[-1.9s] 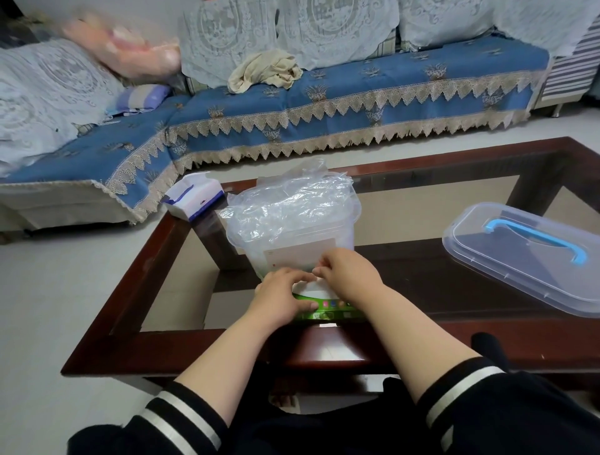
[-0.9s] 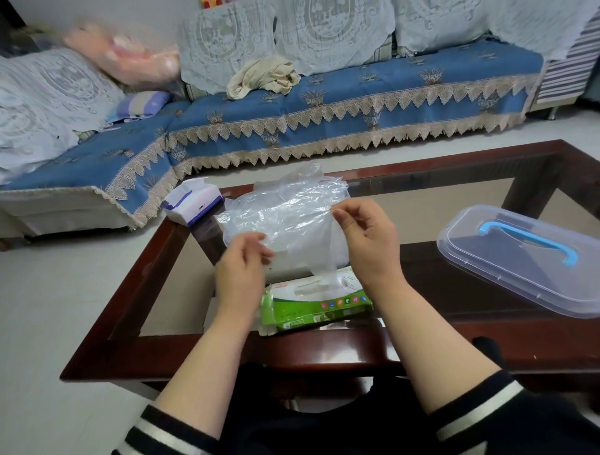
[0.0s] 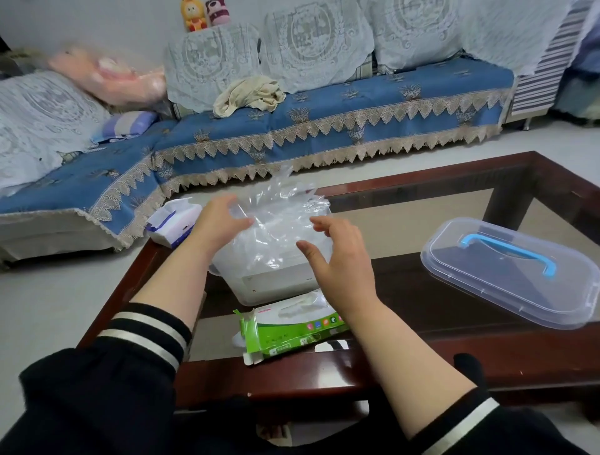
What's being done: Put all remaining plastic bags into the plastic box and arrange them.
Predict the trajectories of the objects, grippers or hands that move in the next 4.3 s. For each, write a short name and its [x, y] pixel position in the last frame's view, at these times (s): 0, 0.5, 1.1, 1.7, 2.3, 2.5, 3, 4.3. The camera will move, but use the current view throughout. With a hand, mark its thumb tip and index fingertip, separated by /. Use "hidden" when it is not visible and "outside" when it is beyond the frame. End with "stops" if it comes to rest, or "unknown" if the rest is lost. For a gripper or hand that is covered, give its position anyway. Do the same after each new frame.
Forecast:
clear plastic glove: [272, 230] [265, 236] [260, 233] [260, 233] hidden hidden hidden hidden
left hand: [254, 219]/[239, 199] [230, 203]/[233, 206] [245, 233]/[210, 201] [214, 199]/[217, 187] [255, 255]/[258, 245] [247, 260]/[261, 249] [257, 259]/[262, 264] [226, 254]/[242, 254]
right hand: [299, 241]/[311, 220] [291, 252]/[298, 253] [274, 271]/[275, 261] [272, 217]/[271, 199] [287, 252]/[289, 235] [291, 252]/[290, 243] [273, 255]/[285, 263] [312, 236]/[311, 236]

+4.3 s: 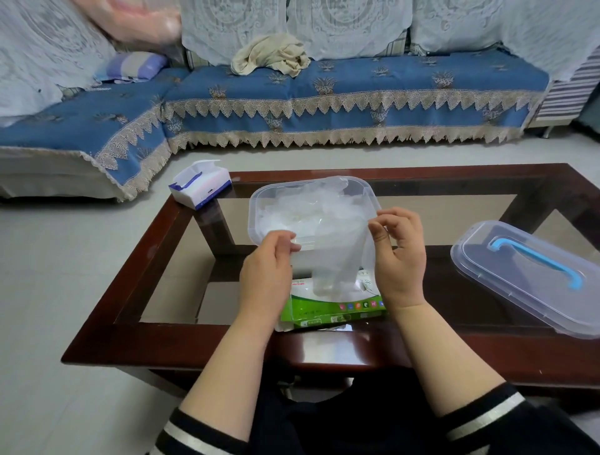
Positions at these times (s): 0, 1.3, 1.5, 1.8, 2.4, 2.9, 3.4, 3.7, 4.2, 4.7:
clear plastic glove: [333, 255] [331, 205] [323, 209] [323, 209] [323, 209] hidden hidden hidden hidden hidden
clear plastic glove: hidden [337, 277] [337, 277] [332, 277] [355, 255] [356, 275] [328, 212] [323, 213] [328, 210] [328, 210]
left hand: [285, 229]/[296, 230] [300, 226]/[296, 198] [279, 199]/[291, 192] [309, 230]/[310, 232] [332, 301]/[325, 268] [359, 222]/[353, 212] [275, 180]/[295, 167] [278, 203]/[280, 191] [283, 206]/[296, 195] [330, 305]/[325, 274]
right hand: [372, 223]/[371, 222] [356, 231]/[353, 231] [344, 239]/[345, 247] [327, 275]/[345, 264] [361, 230]/[364, 231] [356, 233]/[369, 206] [414, 230]/[446, 208] [370, 235]/[379, 217] [321, 295]/[320, 276] [326, 279]/[328, 283]

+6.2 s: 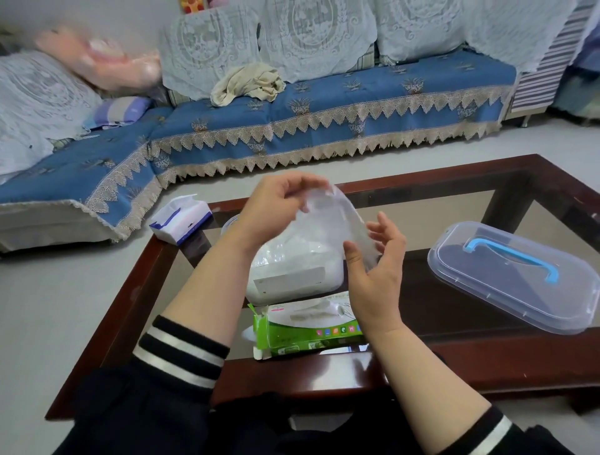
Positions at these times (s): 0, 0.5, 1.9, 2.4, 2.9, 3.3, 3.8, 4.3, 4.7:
green and white glove carton: [307, 326] [307, 326] [296, 327] [307, 334] [290, 332] stops
clear plastic glove: [328, 225] [296, 231] [280, 238] [280, 238] hidden hidden hidden hidden hidden
clear plastic glove: hidden hidden hidden [290, 314] [278, 283] [301, 239] [288, 231] [279, 234] [279, 234]
left hand: [303, 199]/[326, 187] [277, 234]/[261, 208] [272, 272]/[273, 270] [306, 336]/[303, 305] [232, 244]/[262, 250] [300, 210]/[321, 192] [259, 234]/[257, 211] [266, 246]/[245, 210] [288, 280]/[288, 277]
right hand: [347, 241]/[373, 217] [331, 249]/[343, 229] [293, 320]/[293, 303] [297, 289]/[300, 293] [328, 254]/[325, 253] [341, 246]/[361, 226] [321, 257]/[323, 246] [287, 305]/[292, 290] [294, 312]/[300, 307]

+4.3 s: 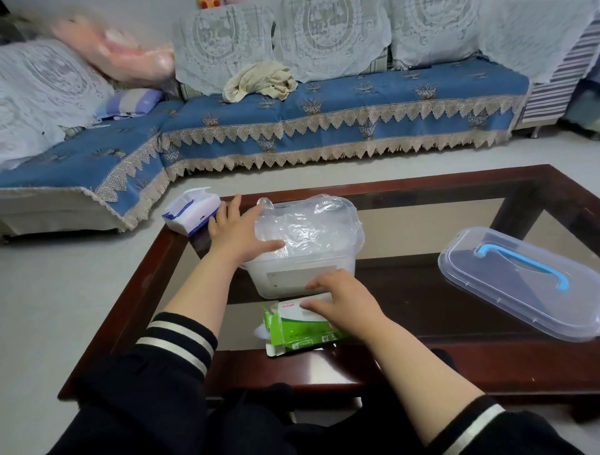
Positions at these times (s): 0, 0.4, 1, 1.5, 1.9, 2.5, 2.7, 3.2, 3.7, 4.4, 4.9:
green and white glove carton: [304, 325] [304, 325] [322, 323] [317, 322] [317, 322] [317, 322] [317, 322] [317, 327] [321, 328] [321, 322] [321, 322]
clear plastic glove: hidden [306, 307] [321, 276] [331, 263] [317, 201] [304, 228] [304, 228] [304, 228] [304, 228] hidden hidden
clear plastic glove: hidden hidden hidden hidden hidden hidden hidden [308, 312] [314, 306] [335, 275] [338, 195]
left hand: [282, 241]/[262, 204] [305, 274]/[304, 271] [304, 302]/[305, 287] [317, 242]/[329, 230] [286, 182]/[300, 155] [294, 237]/[279, 210] [265, 202]/[258, 211] [322, 327]/[314, 293] [318, 324]/[313, 300] [320, 233]/[315, 222] [283, 185]/[297, 157]
right hand: [302, 299]/[306, 285] [306, 307]/[312, 302] [353, 250]/[352, 248] [357, 246]/[355, 245] [379, 239]/[391, 226] [335, 257]/[341, 247] [314, 282]/[318, 282] [312, 312]/[313, 304] [324, 264]/[325, 268] [355, 252]/[353, 252] [361, 246]/[378, 226]

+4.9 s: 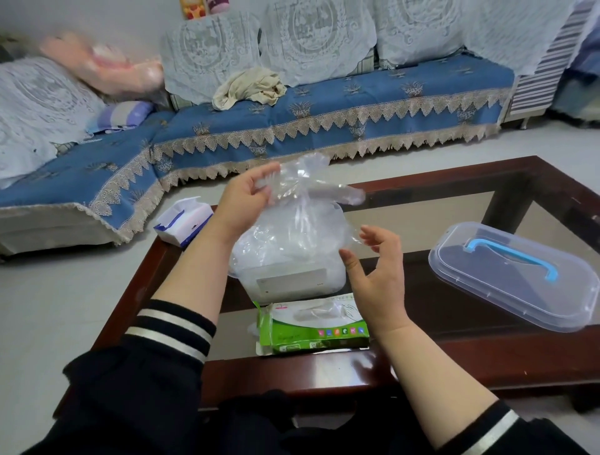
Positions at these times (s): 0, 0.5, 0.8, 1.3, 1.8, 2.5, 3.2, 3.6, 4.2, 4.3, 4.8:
green and white glove carton: [311, 326] [311, 326] [311, 326] [302, 331] [314, 327] [304, 329] [304, 329] [304, 329] [303, 335] [302, 333] [299, 330]
clear plastic glove: [307, 202] [293, 230] [277, 236] [277, 236] [277, 236] hidden hidden hidden hidden hidden hidden
clear plastic glove: hidden hidden hidden [297, 310] [296, 294] [294, 268] [300, 229] [286, 232] stops
clear plastic glove: hidden hidden hidden hidden hidden hidden hidden hidden [290, 323] [289, 319] [272, 309]
left hand: [267, 191]/[278, 164] [277, 242]/[260, 214] [259, 230]/[250, 219] [311, 324]/[307, 296] [299, 322]/[300, 308] [282, 209]/[307, 237] [276, 235]/[267, 209] [257, 228]/[253, 224] [310, 332]/[304, 305] [309, 331]/[303, 307] [244, 258]/[273, 264]
right hand: [345, 248]/[361, 228] [312, 267]/[325, 244] [306, 274]/[313, 265] [304, 310]/[305, 306] [323, 259]/[322, 259] [338, 252]/[335, 250] [330, 255]/[340, 237] [304, 283]/[310, 287] [301, 308]/[303, 307] [299, 300]/[301, 301] [328, 259]/[323, 255]

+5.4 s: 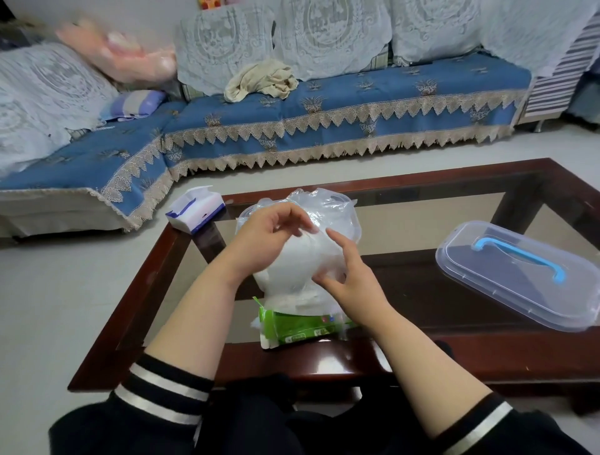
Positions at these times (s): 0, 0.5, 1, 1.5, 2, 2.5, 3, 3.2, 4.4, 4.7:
clear plastic glove: [300, 261] [306, 194] [313, 219] [314, 209] [314, 209] hidden hidden hidden hidden hidden
clear plastic glove: [309, 300] [317, 284] [307, 290] [316, 281] [321, 267] [301, 219] [295, 223] [292, 221] [294, 231] [294, 231]
left hand: [295, 223]/[311, 225] [278, 164]/[296, 152] [290, 233]/[281, 211] [271, 207]/[285, 197] [329, 245]/[337, 226] [288, 185]/[277, 171] [252, 198]/[262, 188] [284, 238]/[279, 204] [313, 319]/[306, 289] [310, 321]/[303, 288]
right hand: [314, 275]/[327, 229] [328, 274]/[329, 250] [314, 282]/[312, 275] [321, 266]/[320, 259] [334, 253]/[344, 232] [380, 237]/[395, 221] [327, 232]/[326, 219] [295, 236]/[305, 200] [309, 309]/[309, 298] [310, 284]/[315, 289]

